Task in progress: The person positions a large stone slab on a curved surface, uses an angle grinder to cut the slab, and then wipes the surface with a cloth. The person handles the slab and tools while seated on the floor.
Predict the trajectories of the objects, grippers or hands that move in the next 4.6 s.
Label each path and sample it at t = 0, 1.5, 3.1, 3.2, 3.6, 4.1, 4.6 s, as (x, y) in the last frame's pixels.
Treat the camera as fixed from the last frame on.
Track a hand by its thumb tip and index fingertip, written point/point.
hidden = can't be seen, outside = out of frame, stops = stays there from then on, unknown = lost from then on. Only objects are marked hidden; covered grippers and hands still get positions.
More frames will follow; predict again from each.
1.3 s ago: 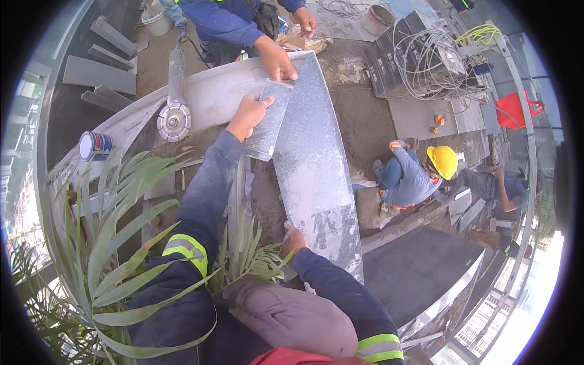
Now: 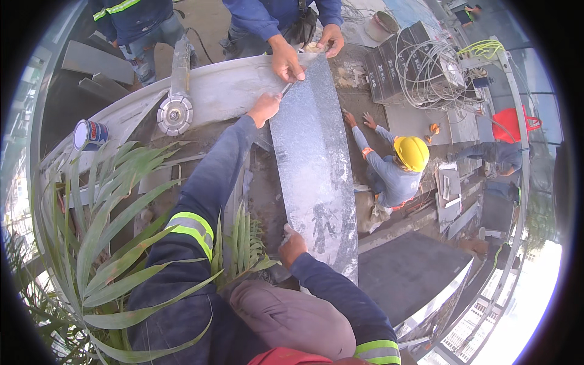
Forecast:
thin tile strip: hidden (191, 160) (214, 153) (213, 154) (216, 131) (279, 94) (270, 98)
left hand: (281, 92)/(281, 103) (279, 115)/(280, 116) (221, 152)/(205, 159) (221, 152)/(205, 158) (217, 133)/(209, 140) (273, 95)/(275, 97) (273, 103)/(275, 100)

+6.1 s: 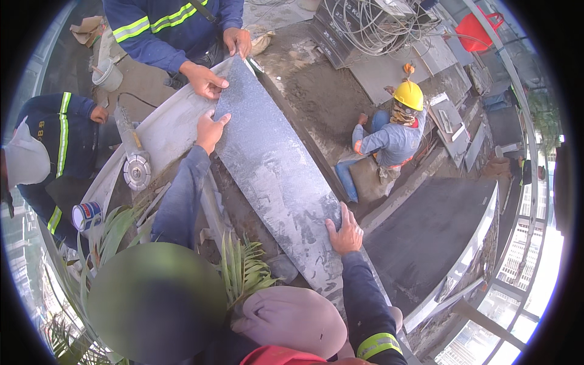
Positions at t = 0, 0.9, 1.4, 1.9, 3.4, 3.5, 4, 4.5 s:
large grey stone slab: (278, 178) (275, 178) (278, 173) (273, 161) (287, 168) (285, 167) (279, 167) (319, 231)
left hand: (229, 115)/(215, 113) (221, 113)/(215, 114) (218, 114)/(223, 116) (208, 114)/(209, 116) (237, 145)/(225, 145) (236, 145)/(225, 144) (234, 146)/(223, 146) (270, 187)/(267, 167)
right hand: (327, 222)/(344, 205) (325, 223)/(343, 208) (271, 268)/(268, 262) (278, 253)/(280, 246) (276, 245)/(278, 240) (276, 245)/(278, 240) (276, 248)/(278, 244) (356, 278)/(368, 263)

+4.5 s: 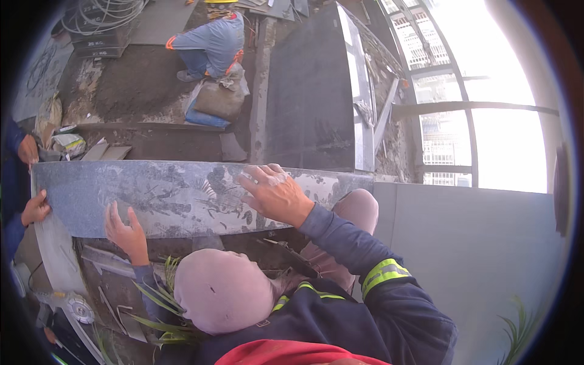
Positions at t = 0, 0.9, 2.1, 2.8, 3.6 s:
large grey stone slab: (192, 198) (266, 201) stops
corded angle grinder: (66, 302) (66, 302) hidden hidden (469, 192)
left hand: (131, 212)/(114, 204) (123, 224)/(99, 223) (68, 295)/(42, 283) (411, 292)/(449, 275) (205, 212)/(197, 202)
right hand: (245, 204)/(241, 184) (345, 210)/(350, 200) (368, 187)/(374, 169) (438, 278)/(471, 259) (445, 203)/(454, 196)

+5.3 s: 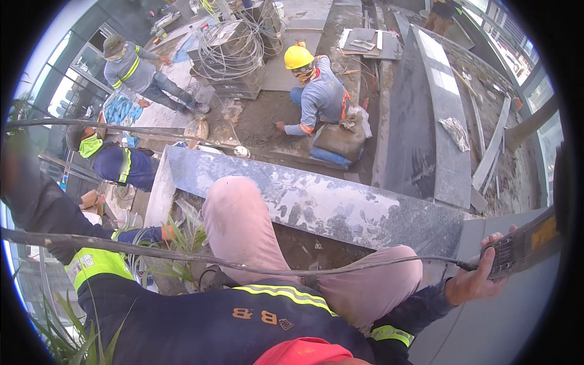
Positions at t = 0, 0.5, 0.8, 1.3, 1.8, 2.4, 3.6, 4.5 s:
corded angle grinder: (527, 245) (518, 158) (515, 130) (513, 109) (536, 130) hidden (418, 235) (448, 220)
right hand: (493, 246)/(517, 235) (487, 183)/(502, 153) (485, 157)/(495, 126) (482, 142)/(491, 116) (510, 150)/(516, 134) (525, 175)/(535, 170) (388, 257)/(403, 260) (421, 238)/(441, 241)

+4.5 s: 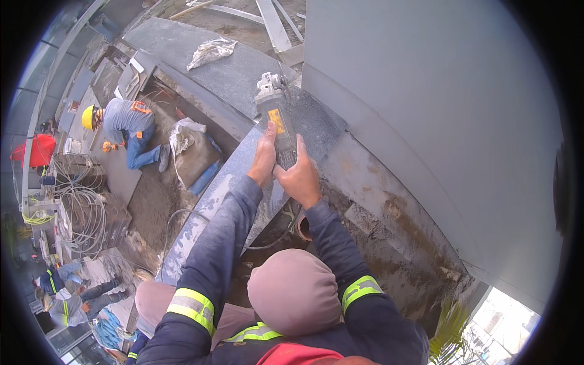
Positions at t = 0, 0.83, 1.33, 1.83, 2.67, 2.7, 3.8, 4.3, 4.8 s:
corded angle grinder: (276, 119) (276, 94) (280, 95) (281, 94) (280, 98) (280, 98) (280, 98) (281, 101) (281, 104)
left hand: (266, 121)/(287, 126) (269, 111)/(284, 109) stops
right hand: (278, 166)/(300, 136) (271, 136)/(288, 105) (274, 133)/(292, 105) (275, 134)/(293, 105) (274, 136)/(292, 108) (274, 137)/(292, 109) (275, 136)/(294, 109) (276, 142)/(294, 113) (276, 145)/(295, 115)

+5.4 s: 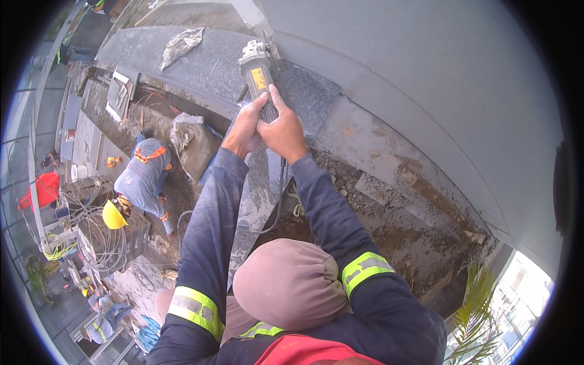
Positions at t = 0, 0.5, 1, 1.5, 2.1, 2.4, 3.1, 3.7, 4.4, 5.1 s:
corded angle grinder: (258, 78) (259, 82) (260, 81) (261, 83) (260, 85) (260, 82) (262, 88) (260, 82) (263, 90) (262, 89)
left hand: (263, 95)/(274, 95) (263, 99)/(275, 99) (265, 97)/(276, 100) (266, 100)/(278, 101) (266, 101)/(276, 103) (265, 98)/(276, 99) (269, 106)/(281, 109) (266, 97)/(277, 101) (271, 107)/(281, 109) (268, 106)/(279, 107)
right hand: (259, 122)/(275, 86) (259, 126)/(276, 92) (258, 122)/(277, 89) (258, 126)/(278, 93) (258, 127)/(278, 95) (258, 124)/(277, 91) (261, 133)/(280, 97) (259, 123)/(277, 89) (262, 133)/(281, 98) (261, 133)/(278, 99)

